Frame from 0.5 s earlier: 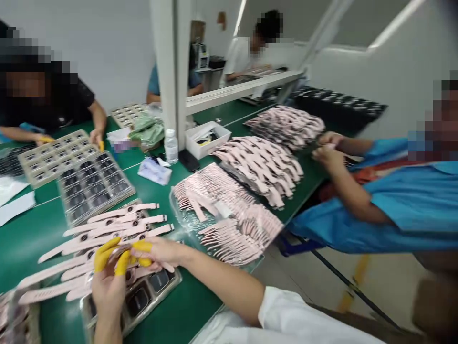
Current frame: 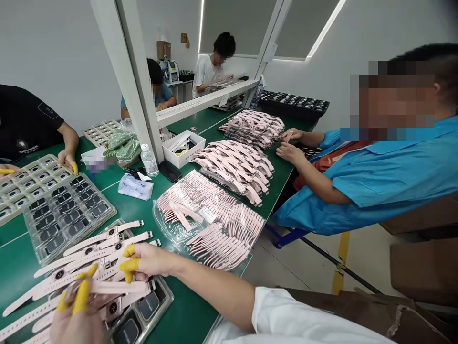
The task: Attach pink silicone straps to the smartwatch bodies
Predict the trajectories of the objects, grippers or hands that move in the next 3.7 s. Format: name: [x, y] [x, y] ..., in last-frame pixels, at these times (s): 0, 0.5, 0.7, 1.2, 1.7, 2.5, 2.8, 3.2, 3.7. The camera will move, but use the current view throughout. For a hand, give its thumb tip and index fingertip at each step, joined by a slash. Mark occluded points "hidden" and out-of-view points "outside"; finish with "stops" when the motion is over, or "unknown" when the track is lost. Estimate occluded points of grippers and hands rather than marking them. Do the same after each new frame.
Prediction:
smartwatch body with long pink strap: [104, 293] [111, 291] [111, 289] [111, 289] [112, 288] [110, 286] [113, 281] [113, 284] [123, 286]
short pink silicone strap: [136, 272] [122, 288] [122, 287] [123, 286] [123, 285] [123, 284] [125, 278] [125, 279] [129, 281]
right hand: [117, 271]/[124, 265] [104, 296]/[117, 292] [105, 296]/[118, 294] [105, 297]/[117, 294] [106, 297]/[118, 294] [107, 292]/[119, 287] [112, 290]/[119, 285] [110, 292]/[119, 285] [117, 282]/[130, 279]

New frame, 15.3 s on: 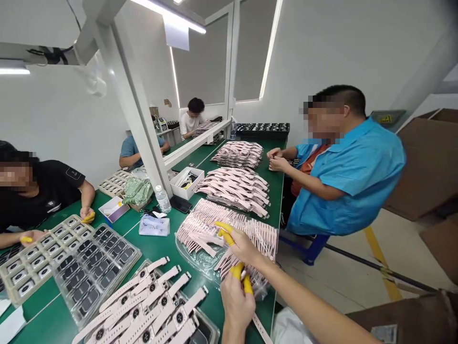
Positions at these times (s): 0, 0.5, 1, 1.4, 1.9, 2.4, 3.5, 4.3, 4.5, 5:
smartwatch body with long pink strap: [243, 279] [225, 277] [201, 298] [173, 333] [171, 327] [182, 321] [188, 312] [182, 303] stops
pink silicone buckle strap: hidden [207, 235] [205, 237] [209, 274] [198, 291] [201, 302] [197, 311] [191, 298] [190, 294] [191, 294]
left hand: [241, 282]/[243, 264] [227, 278]/[220, 265] [205, 299]/[198, 287] [172, 323]/[168, 300] [172, 322]/[168, 298] [182, 313]/[177, 293] [184, 325]/[187, 288] [181, 312]/[179, 286] [181, 311]/[180, 288] [185, 306]/[181, 288]
right hand: [223, 233]/[215, 232] [219, 238]/[218, 242] [221, 238]/[211, 236] [207, 281]/[202, 282] [186, 287]/[189, 282] [197, 309]/[194, 304] [189, 316]/[197, 323] [183, 296]/[189, 307] stops

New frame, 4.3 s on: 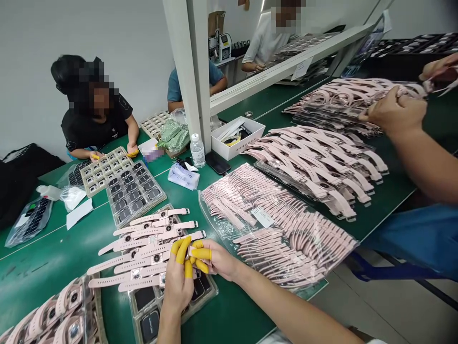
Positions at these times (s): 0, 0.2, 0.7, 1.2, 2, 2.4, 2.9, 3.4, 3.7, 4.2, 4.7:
smartwatch body with long pink strap: [188, 254] [188, 251] [190, 253] [177, 252] [177, 252] [176, 252] [176, 252] [177, 252] [177, 252] [175, 256] [176, 257]
left hand: [185, 259]/[189, 240] [185, 258]/[190, 241] [190, 258]/[191, 241] [180, 250]/[173, 234] [177, 249]/[171, 237] [175, 250]/[171, 238] [176, 250]/[173, 238] [176, 250]/[174, 237] [176, 250]/[174, 237] [172, 256]/[176, 234] [173, 258]/[167, 231]
right hand: [189, 251]/[193, 259] [188, 250]/[194, 259] [189, 250]/[194, 259] [189, 259]/[191, 258] [191, 260]/[187, 255] [189, 260]/[185, 257] [188, 260]/[186, 257] [188, 260]/[186, 259] [188, 260]/[186, 259] [191, 259]/[186, 256] [192, 263]/[188, 254]

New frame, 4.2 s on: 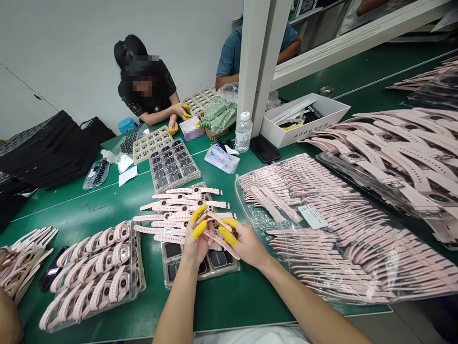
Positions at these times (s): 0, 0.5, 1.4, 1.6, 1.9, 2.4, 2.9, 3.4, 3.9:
smartwatch body with long pink strap: [205, 223] [206, 223] [188, 257] [185, 257] [177, 259] [177, 256] [171, 256] [175, 250] [175, 250]
pink silicone buckle strap: [221, 222] [224, 225] [212, 254] [208, 255] [201, 259] [198, 256] [196, 255] [203, 254] [198, 247]
left hand: [204, 220]/[209, 205] [205, 222]/[200, 201] [178, 265]/[183, 265] [172, 264]/[178, 265] [167, 262]/[171, 263] [158, 253]/[165, 253] [158, 254]/[160, 246] [192, 240]/[188, 226] [189, 179]/[187, 173]
right hand: [220, 230]/[215, 226] [221, 233]/[217, 225] [218, 253]/[212, 250] [214, 258]/[207, 250] [210, 264]/[210, 265] [213, 264]/[222, 275] [214, 261]/[203, 261] [214, 257]/[204, 255] [224, 226]/[213, 222]

